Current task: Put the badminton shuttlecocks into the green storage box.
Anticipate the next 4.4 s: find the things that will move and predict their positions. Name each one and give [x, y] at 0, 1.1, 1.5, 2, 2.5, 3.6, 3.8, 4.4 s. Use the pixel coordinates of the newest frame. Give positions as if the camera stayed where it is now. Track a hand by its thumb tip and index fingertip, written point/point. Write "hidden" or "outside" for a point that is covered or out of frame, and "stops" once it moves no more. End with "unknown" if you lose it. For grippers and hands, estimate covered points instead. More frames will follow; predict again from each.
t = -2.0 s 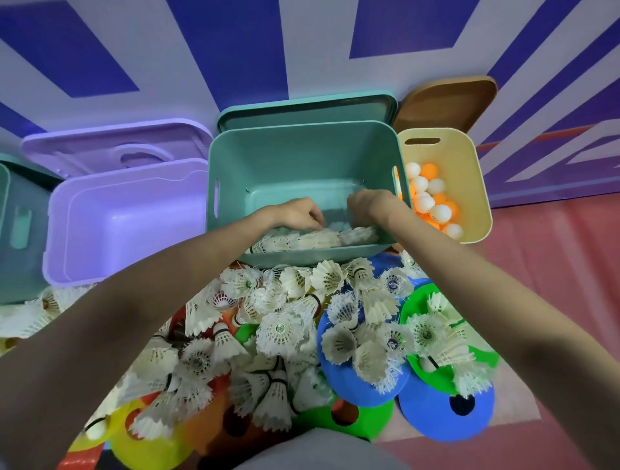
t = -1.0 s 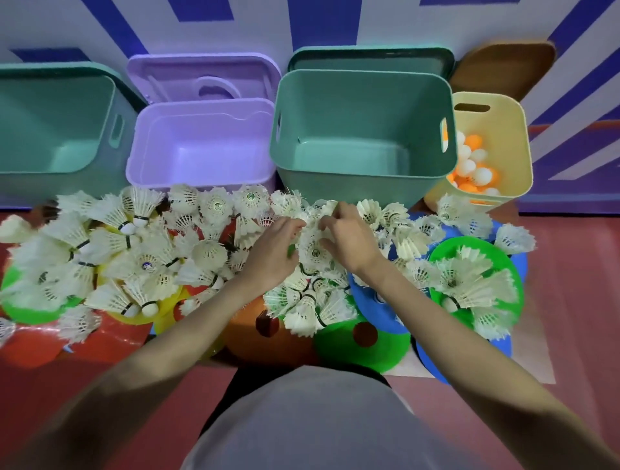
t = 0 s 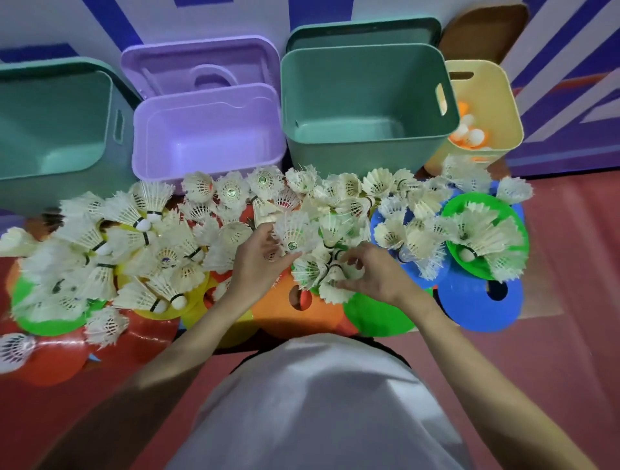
stack of white shuttlecocks: [294, 232] [289, 230] [281, 226] [288, 227] [301, 236] [316, 225] [316, 230] [321, 222]
left hand: [303, 252]/[285, 227] [285, 255]/[275, 230] [274, 254]/[261, 229] [278, 254]/[264, 222] [288, 260]/[284, 231] [304, 254]/[289, 224] [305, 260]/[291, 230] [303, 254]/[299, 222]
right hand: [336, 281]/[341, 263] [331, 220]/[323, 232] [321, 265]/[329, 268] [364, 216]/[358, 218] [335, 229]/[329, 233] [373, 223]/[372, 217] [347, 230]/[341, 228] [361, 225]/[360, 212]

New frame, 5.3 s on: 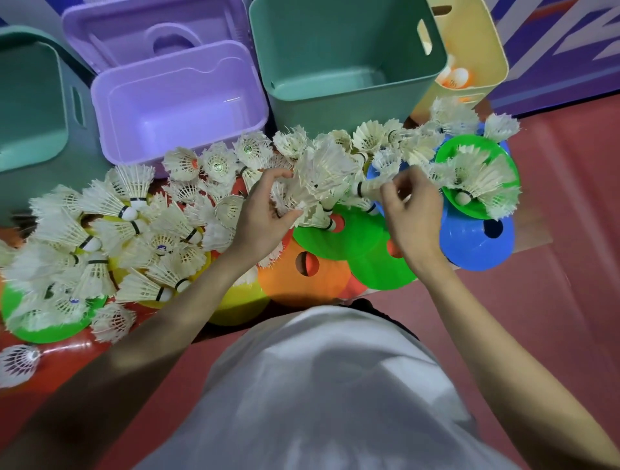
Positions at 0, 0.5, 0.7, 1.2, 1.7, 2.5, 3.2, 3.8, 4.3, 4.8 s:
stack of white shuttlecocks: [316, 176] [346, 121] [346, 90] [343, 34] [330, 94] [324, 106] [323, 92] stops
stack of white shuttlecocks: hidden hidden hidden hidden hidden hidden [302, 192] [295, 210] [289, 184] [275, 179]
left hand: [299, 210]/[290, 177] [309, 155]/[312, 116] [307, 121]/[314, 78] [313, 58]/[318, 24] [308, 100]/[308, 85] [300, 105]/[297, 105] [294, 115]/[300, 107] [273, 217]/[299, 194] [295, 206]/[286, 172] [290, 206]/[276, 175]
right hand: [390, 184]/[392, 194] [406, 107]/[403, 109] [402, 68]/[404, 70] [386, 28]/[385, 16] [360, 82]/[355, 82] [350, 91]/[347, 90] [333, 116]/[323, 106] [336, 194]/[337, 199] [348, 171]/[345, 168] [295, 191]/[290, 175]

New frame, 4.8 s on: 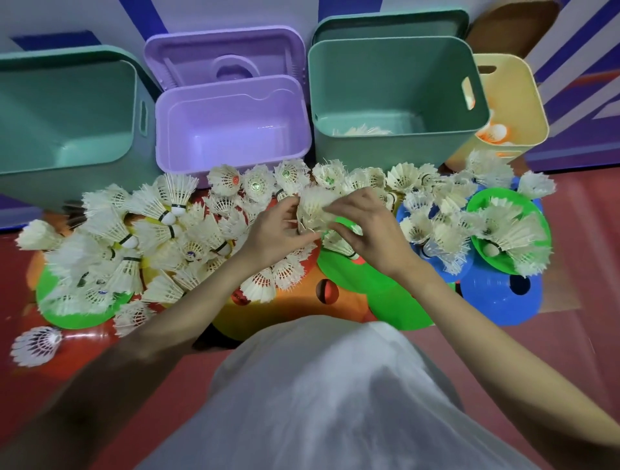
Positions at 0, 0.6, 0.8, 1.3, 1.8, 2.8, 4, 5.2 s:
stack of white shuttlecocks: [315, 209] [299, 212] [295, 210] [323, 217] [321, 216] [354, 197] [436, 92] [408, 130]
left hand: [322, 235]/[312, 204] [306, 238]/[297, 212] [302, 236]/[295, 214] [322, 245]/[312, 213] [316, 246]/[298, 214] [339, 231]/[328, 194] [419, 123]/[419, 106] [405, 137]/[391, 127]
right hand: [330, 222]/[327, 206] [354, 247]/[348, 247] [356, 239]/[352, 240] [345, 219]/[344, 218] [366, 251]/[355, 235] [400, 194]/[399, 198] [456, 83]/[450, 79] [432, 108]/[424, 109]

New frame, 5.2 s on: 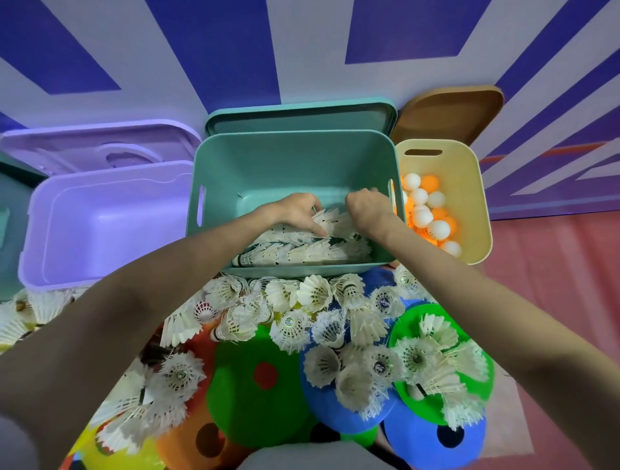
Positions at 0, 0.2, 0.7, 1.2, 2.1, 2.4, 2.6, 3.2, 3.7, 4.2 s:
stack of white shuttlecocks: [334, 223] [332, 224] [329, 229] [341, 235] stops
stack of white shuttlecocks: hidden hidden hidden hidden [319, 343] [346, 351] [327, 369] [291, 386] [304, 405] [276, 396]
left hand: [328, 234]/[319, 215] [316, 225]/[310, 213] [310, 224]/[312, 207] [299, 228]/[307, 215] [333, 359]/[333, 319] [354, 392]/[339, 332] [336, 399]/[315, 349] [298, 413]/[275, 370] [310, 428]/[291, 383] [281, 429]/[257, 389]
right hand: [357, 205]/[353, 201] [355, 209]/[350, 203] [351, 217]/[347, 214] [353, 245]/[347, 221] [385, 310]/[385, 314] [364, 350]/[366, 358] [367, 367]/[358, 373] [363, 412]/[368, 411] [322, 434]/[319, 420] [339, 403]/[329, 376]

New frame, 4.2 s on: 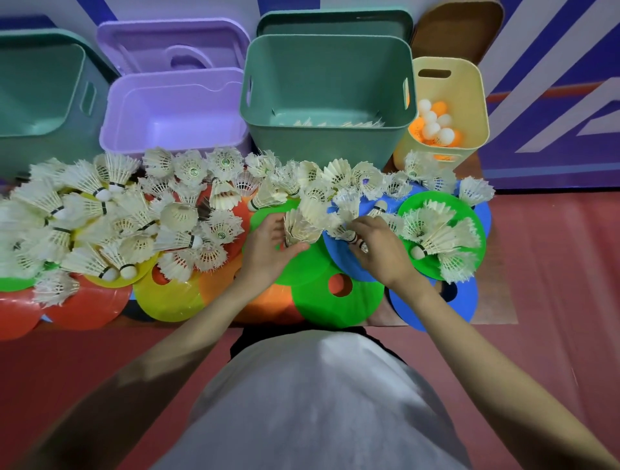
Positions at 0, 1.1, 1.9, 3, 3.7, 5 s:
stack of white shuttlecocks: [305, 223] [359, 216] [380, 221] [395, 222] [346, 204] [312, 90]
left hand: [308, 246]/[290, 219] [349, 243]/[336, 209] [375, 243]/[359, 212] [378, 247]/[368, 216] [329, 245]/[324, 209] [278, 118]/[287, 75]
right hand: [354, 244]/[347, 225] [397, 222]/[396, 206] [448, 235]/[450, 215] [434, 222]/[432, 218] [401, 220]/[400, 223] [358, 89]/[356, 95]

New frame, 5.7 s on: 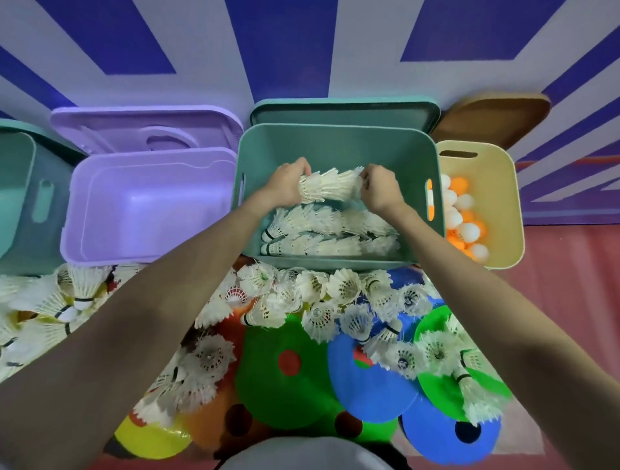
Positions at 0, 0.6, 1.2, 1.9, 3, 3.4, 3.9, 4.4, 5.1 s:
stack of white shuttlecocks: [330, 185] [320, 191] [312, 197] stops
stack of white shuttlecocks: hidden hidden [305, 301] [307, 293] [305, 327] [290, 323] [259, 319] [271, 323] [243, 293]
left hand: [294, 200]/[305, 176] [279, 193]/[286, 180] [288, 229]/[298, 209] [314, 346]/[334, 298] [315, 359]/[290, 289] [306, 357]/[278, 300] [276, 349]/[241, 293] [282, 351]/[259, 295] [254, 331]/[218, 280]
right hand: [371, 183]/[364, 184] [353, 198]/[349, 181] [348, 228]/[343, 199] [370, 341]/[359, 326] [334, 349]/[326, 328] [358, 320]/[356, 310] [353, 320]/[355, 321] [291, 343]/[293, 336] [332, 304]/[305, 286]

